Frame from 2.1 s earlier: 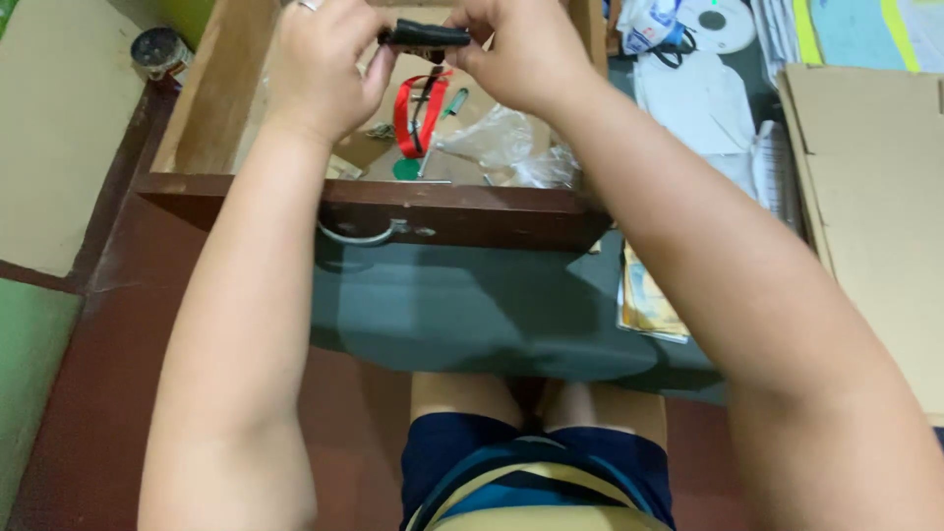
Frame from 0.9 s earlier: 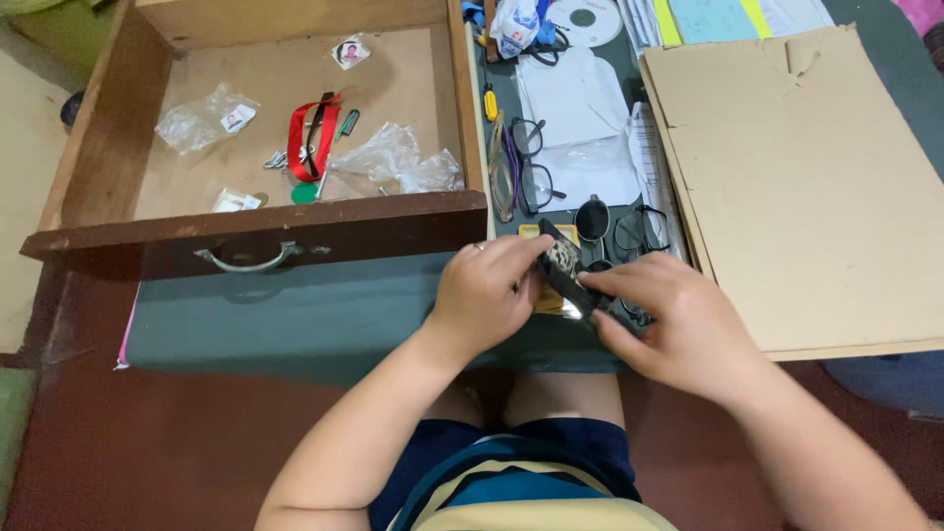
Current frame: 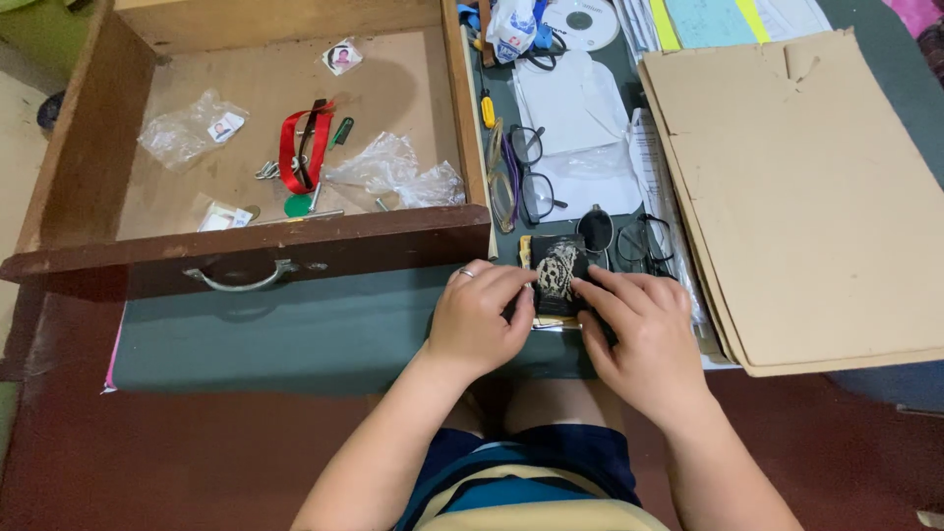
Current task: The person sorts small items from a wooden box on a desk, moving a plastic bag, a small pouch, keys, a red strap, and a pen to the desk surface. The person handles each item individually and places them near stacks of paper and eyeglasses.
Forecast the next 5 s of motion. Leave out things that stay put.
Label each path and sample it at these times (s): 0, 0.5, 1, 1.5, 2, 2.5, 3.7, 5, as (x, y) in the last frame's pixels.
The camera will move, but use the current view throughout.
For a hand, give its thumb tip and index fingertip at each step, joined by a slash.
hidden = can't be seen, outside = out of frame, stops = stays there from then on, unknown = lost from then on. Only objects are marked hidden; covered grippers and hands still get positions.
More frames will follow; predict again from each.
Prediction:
left hand: (525, 291)/(537, 278) (514, 298)/(522, 289) (398, 291)/(406, 271) (237, 160)/(240, 123) (249, 100)/(247, 81) (253, 158)/(259, 161) (268, 200)/(254, 179) (257, 195)/(248, 188)
right hand: (588, 315)/(575, 285) (572, 326)/(559, 290) (546, 342)/(525, 298) (463, 227)/(422, 174) (348, 155)/(315, 138) (323, 154)/(311, 149) (313, 160)/(296, 154) (328, 183)/(292, 190)

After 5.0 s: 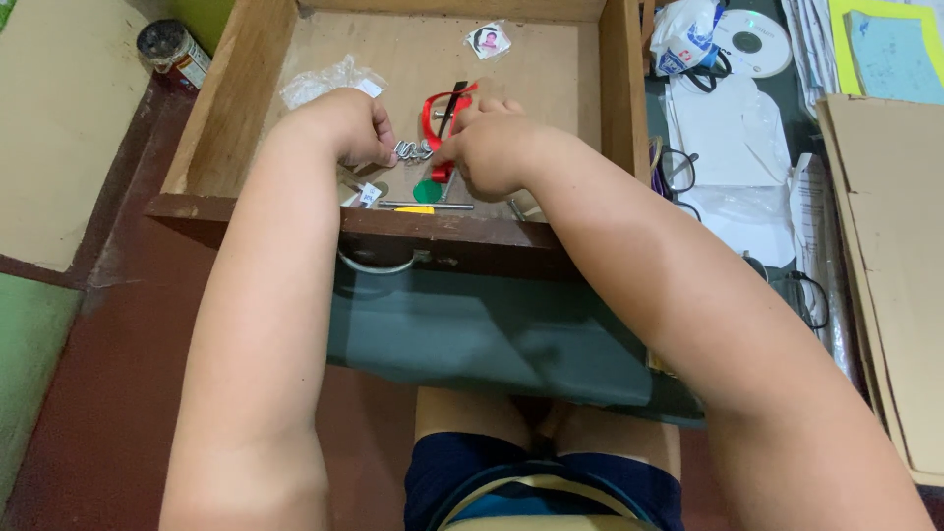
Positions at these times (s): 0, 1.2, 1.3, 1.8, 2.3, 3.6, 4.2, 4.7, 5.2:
chain of metal paper clips: (411, 150) (386, 75) (396, 72) (420, 61) (436, 58) (656, 333) (645, 332) stops
red ribbon strap: (443, 124) (450, 89) (453, 96) (449, 132) stops
left hand: (391, 169)/(386, 161) (376, 39)/(391, 19) (379, 41)/(393, 35) (402, 32)/(395, 32) (418, 34)/(411, 30) (654, 361)/(659, 357) (639, 372)/(623, 355) (593, 319)/(578, 309) (454, 16)/outside
right hand: (471, 172)/(427, 171) (471, 55)/(471, 53) (478, 82)/(462, 58) (443, 93)/(441, 68) (434, 73)/(443, 69) (677, 316)/(672, 319) (747, 349)/(734, 325) outside unknown

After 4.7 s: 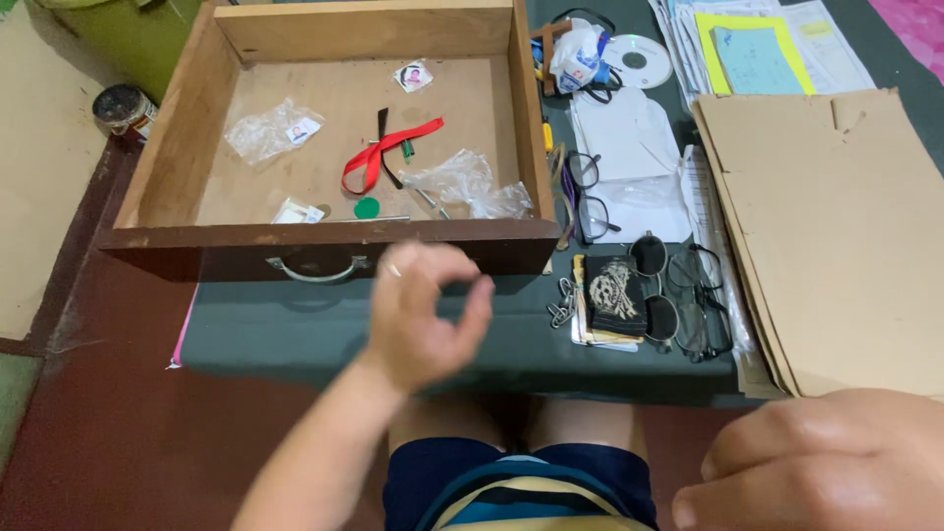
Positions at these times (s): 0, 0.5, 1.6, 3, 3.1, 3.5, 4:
red ribbon strap: (381, 150) (381, 150) (378, 151) (359, 129) (358, 129) (336, 150) (336, 150)
knotted clear plastic bag: (469, 187) (469, 187) (469, 187) (464, 192) (464, 192) (457, 171) (444, 142)
clear plastic sleeve with photo: (273, 131) (273, 131) (273, 131) (273, 131) (273, 131) (273, 131) (317, 115)
left hand: (484, 281)/(468, 273) (353, 54)/(342, 31) (360, 186)/(341, 178) (334, 136)/(323, 133) (335, 138)/(323, 132) (275, 146)/(256, 128) (302, 125)/(313, 109)

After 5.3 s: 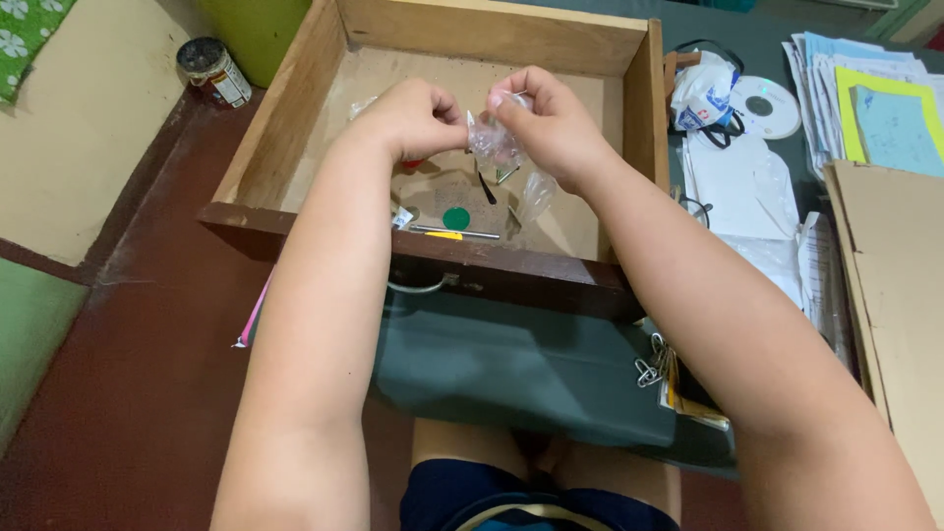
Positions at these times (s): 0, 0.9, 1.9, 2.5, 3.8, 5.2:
knotted clear plastic bag: (512, 156) (602, 202) (703, 376) (659, 416) (622, 386) (639, 388)
left hand: (469, 139)/(460, 141) (542, 163)/(569, 151) (665, 355)/(676, 338) (631, 368)/(633, 363) (637, 380)/(645, 361) (649, 394)/(653, 369)
right hand: (490, 102)/(494, 99) (578, 144)/(586, 134) (665, 342)/(666, 317) (678, 419)/(676, 363) (648, 381)/(647, 355) (625, 461)/(649, 404)

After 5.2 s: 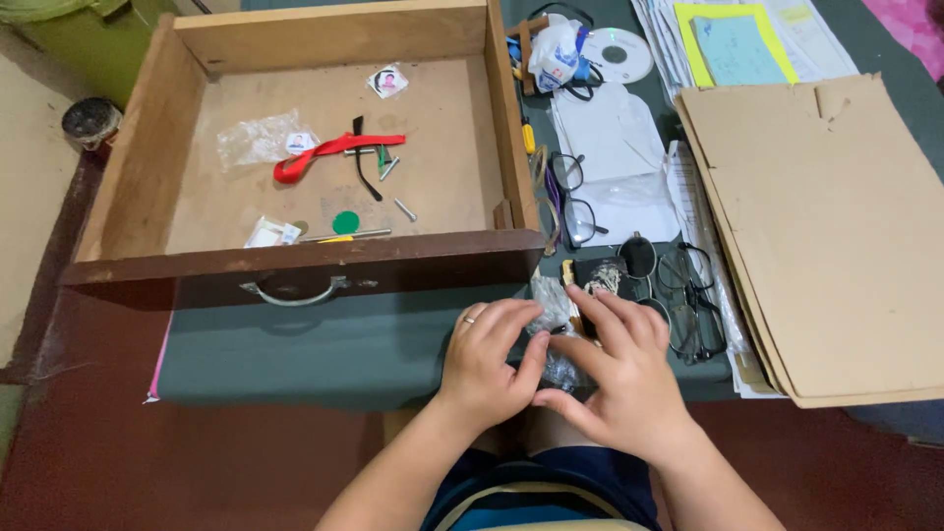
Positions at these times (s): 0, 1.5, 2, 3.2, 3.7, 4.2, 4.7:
red ribbon strap: (329, 149) (329, 149) (329, 149) (329, 149) (329, 149) (336, 143) (311, 96)
clear plastic sleeve with photo: (265, 140) (265, 140) (265, 140) (285, 164) (315, 109) (322, 18) (320, 18)
left hand: (541, 334)/(540, 310) (302, 49)/(304, 62) (285, 84)/(284, 92) (296, 140)/(299, 145) (326, 92)/(330, 88) (333, 176)/(324, 150) (287, 89)/(304, 85)
right hand: (533, 401)/(548, 343) (443, 176)/(389, 177) (374, 113)/(336, 118) (353, 107)/(339, 97) (337, 111)/(331, 98) (357, 28)/(359, 37) (353, 31)/(355, 35)

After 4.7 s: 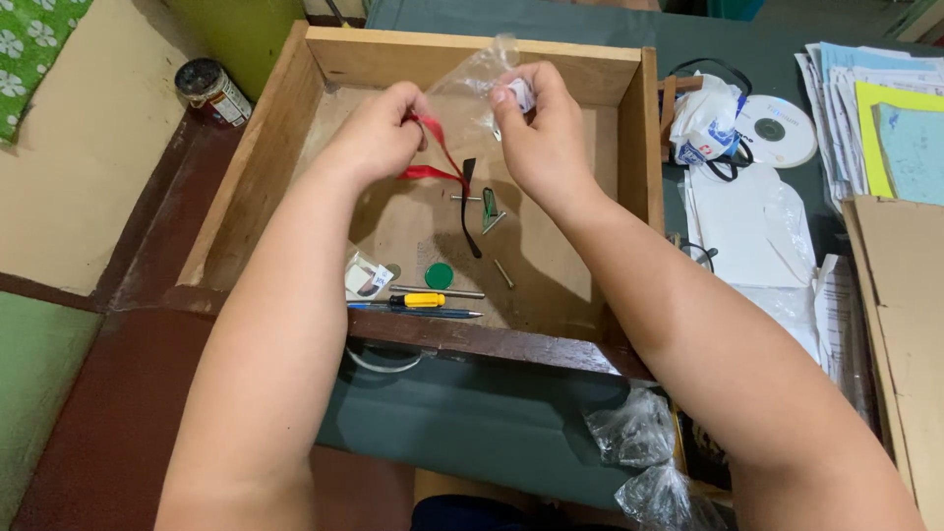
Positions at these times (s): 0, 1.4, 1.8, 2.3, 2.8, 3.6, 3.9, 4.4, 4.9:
red ribbon strap: (440, 152) (410, 192) (417, 197) (419, 197) (418, 198) (401, 195) (400, 187) (404, 187) (429, 148)
clear plastic sleeve with photo: (481, 89) (441, 131) (442, 149) (441, 151) (436, 150) (439, 122) (437, 110) (462, 66) (453, 150)
small ID photo: (506, 121) (506, 121) (506, 121) (505, 144) (508, 137) (459, 134) (460, 122) (479, 87) (467, 101)
left hand: (413, 135)/(431, 133) (450, 142)/(438, 151) (438, 164)/(441, 162) (435, 172)/(436, 160) (432, 174)/(432, 162) (438, 156)/(451, 128) (425, 144)/(437, 106) (407, 139)/(435, 128) (426, 121)/(463, 108)
right hand: (501, 91)/(502, 94) (491, 84)/(464, 70) (514, 125)/(502, 107) (499, 156)/(508, 125) (511, 149)/(511, 131) (453, 150)/(447, 108) (449, 135)/(451, 121) (466, 92)/(464, 74) (461, 149)/(425, 112)

